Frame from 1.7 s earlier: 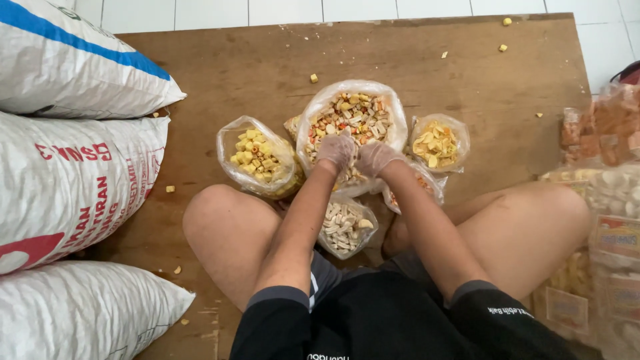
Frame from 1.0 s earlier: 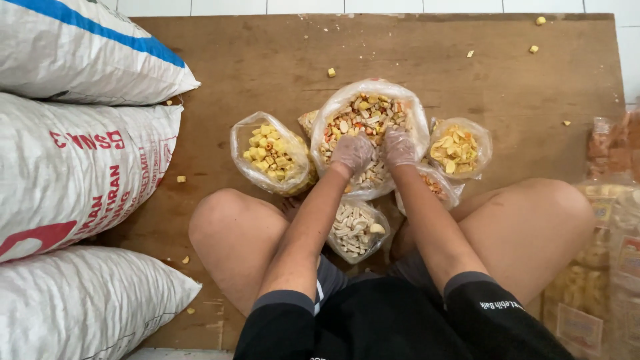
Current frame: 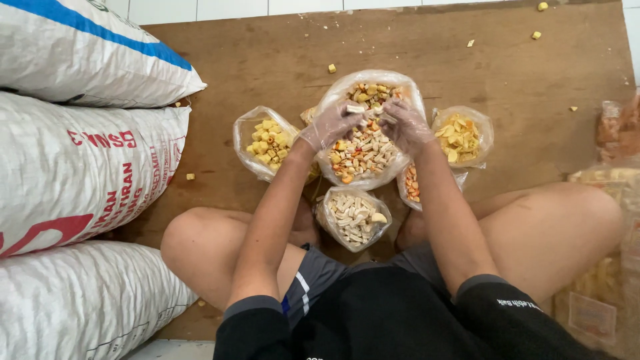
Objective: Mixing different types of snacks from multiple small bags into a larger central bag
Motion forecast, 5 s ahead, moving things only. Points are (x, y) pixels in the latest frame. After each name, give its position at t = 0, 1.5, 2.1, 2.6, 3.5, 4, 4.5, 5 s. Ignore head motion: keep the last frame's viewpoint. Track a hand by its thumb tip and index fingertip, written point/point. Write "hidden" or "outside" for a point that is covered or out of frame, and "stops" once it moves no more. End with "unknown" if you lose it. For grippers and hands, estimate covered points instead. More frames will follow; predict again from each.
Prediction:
left hand: (362, 118)/(363, 113) (370, 140)/(366, 148) (368, 150)/(368, 155) (366, 122)/(361, 120) (350, 151)/(350, 151) (347, 149)/(347, 150) stops
right hand: (383, 104)/(388, 103) (377, 151)/(381, 146) (383, 144)/(384, 142) (382, 123)/(384, 115) (357, 179)/(364, 180) (378, 156)/(379, 151) (373, 135)/(371, 117) (346, 217)/(341, 213)

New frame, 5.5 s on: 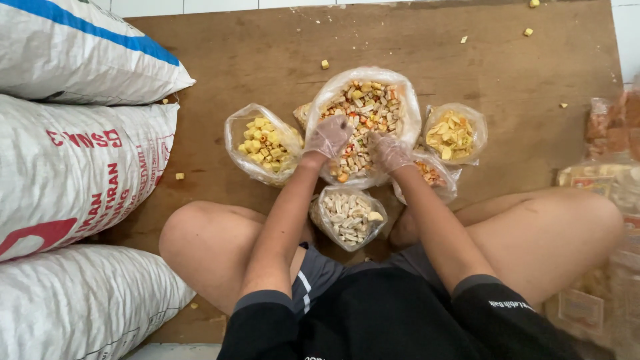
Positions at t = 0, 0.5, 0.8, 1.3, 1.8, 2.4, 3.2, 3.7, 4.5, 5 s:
left hand: (352, 133)/(348, 136) (363, 216)/(360, 209) (357, 171)/(347, 168) (341, 122)/(344, 119) (349, 125)/(343, 117) (346, 116)/(354, 111) (338, 154)/(333, 159) (347, 136)/(346, 136) (360, 140)/(360, 140) (343, 174)/(342, 178)
right hand: (368, 151)/(366, 136) (366, 148)/(367, 147) (369, 146)/(368, 145) (371, 130)/(369, 122) (359, 122)/(355, 106) (366, 113)/(369, 108) (353, 191)/(346, 185) (367, 144)/(364, 136) (369, 139)/(371, 131) (359, 190)/(354, 189)

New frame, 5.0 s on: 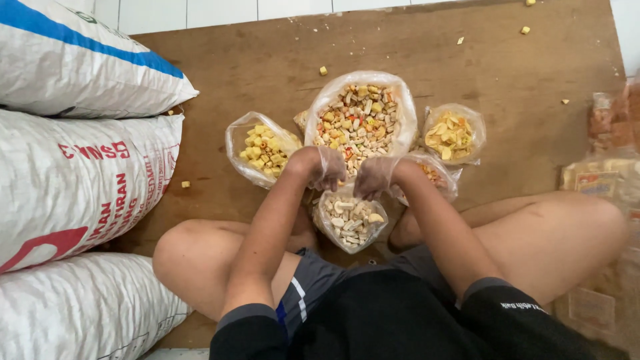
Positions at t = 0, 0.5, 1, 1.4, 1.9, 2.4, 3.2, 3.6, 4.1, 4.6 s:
left hand: (344, 179)/(343, 183) (349, 133)/(349, 127) (351, 118)/(345, 110) (352, 120)/(354, 120) (341, 104)/(344, 103) (360, 160)/(363, 159) (330, 165)/(329, 162) (342, 150)/(342, 155) (352, 165)/(347, 166) (353, 167)/(346, 165)
right hand: (360, 195)/(355, 194) (362, 143)/(368, 135) (374, 141)/(375, 130) (367, 141)/(369, 136) (370, 144)/(367, 145) (371, 145)/(368, 148) (362, 186)/(357, 178) (345, 185)/(343, 182) (376, 139)/(379, 130) (381, 135)/(384, 140)

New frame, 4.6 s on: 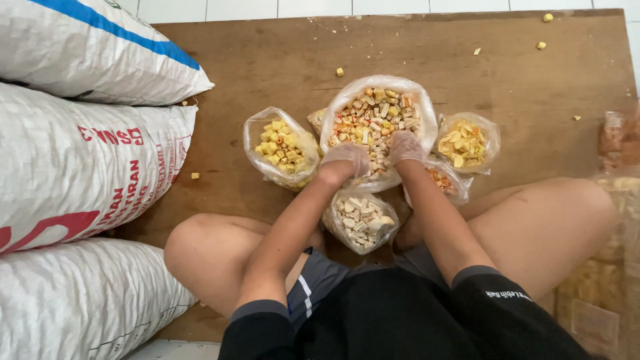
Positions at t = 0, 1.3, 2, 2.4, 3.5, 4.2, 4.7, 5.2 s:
yellow snack cube: hidden hidden hidden hidden (366, 131) (306, 130) hidden hidden
left hand: (368, 171)/(360, 169) (357, 137)/(359, 136) (393, 194)/(394, 191) (371, 155)/(367, 157) (319, 131)/(308, 141) (282, 117)/(273, 125) (340, 138)/(332, 142) (360, 144)/(359, 148)
right hand: (394, 141)/(396, 146) (363, 175)/(364, 171) (377, 164)/(380, 160) (377, 157)/(381, 153) (364, 142)/(364, 142) (315, 129)/(315, 116) (378, 148)/(380, 150) (377, 157)/(382, 159)

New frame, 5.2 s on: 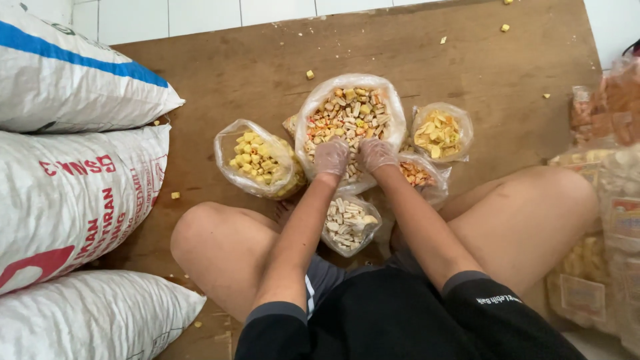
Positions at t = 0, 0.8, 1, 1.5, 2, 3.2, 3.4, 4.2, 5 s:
left hand: (339, 145)/(338, 149) (354, 179)/(352, 172) (344, 194)/(339, 196) (340, 147)/(341, 150) (339, 144)/(338, 146) (339, 186)/(332, 191) (326, 169)/(324, 172) (339, 148)/(336, 149) (336, 153)/(335, 154)
right hand: (358, 156)/(363, 157) (365, 142)/(363, 141) (358, 159)/(356, 158) (347, 175)/(346, 170) (356, 168)/(359, 172) (348, 188)/(341, 183) (340, 196)/(339, 196) (360, 166)/(364, 161) (361, 130)/(357, 137)

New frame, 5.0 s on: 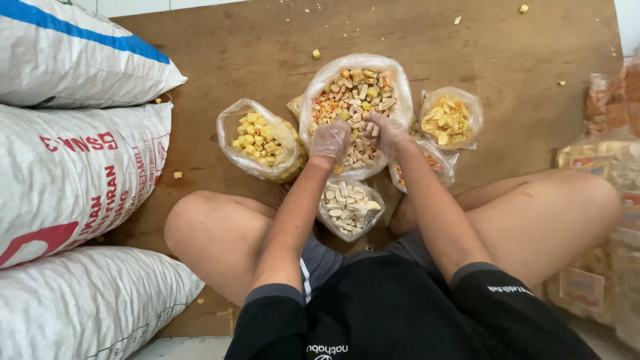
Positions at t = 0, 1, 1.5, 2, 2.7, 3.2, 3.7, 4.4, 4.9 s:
handful of white snack sticks: (371, 128) (361, 122) (343, 166) hidden hidden hidden hidden hidden hidden
white snack piece: hidden hidden hidden hidden hidden hidden (333, 94) (356, 112) hidden
left hand: (343, 136)/(341, 137) (317, 106)/(317, 107) (273, 97)/(264, 105) (327, 125)/(324, 132) (335, 141)/(334, 146) (333, 142)/(331, 149) (338, 103)/(336, 100) (358, 122)/(359, 116) (344, 173)/(348, 155)
right hand: (369, 113)/(364, 120) (366, 117)/(358, 111) (341, 156)/(331, 159) (347, 151)/(347, 144) (357, 135)/(363, 133) (349, 169)/(352, 175) (335, 190)/(340, 189) (364, 108)/(364, 105) (375, 111)/(377, 107)

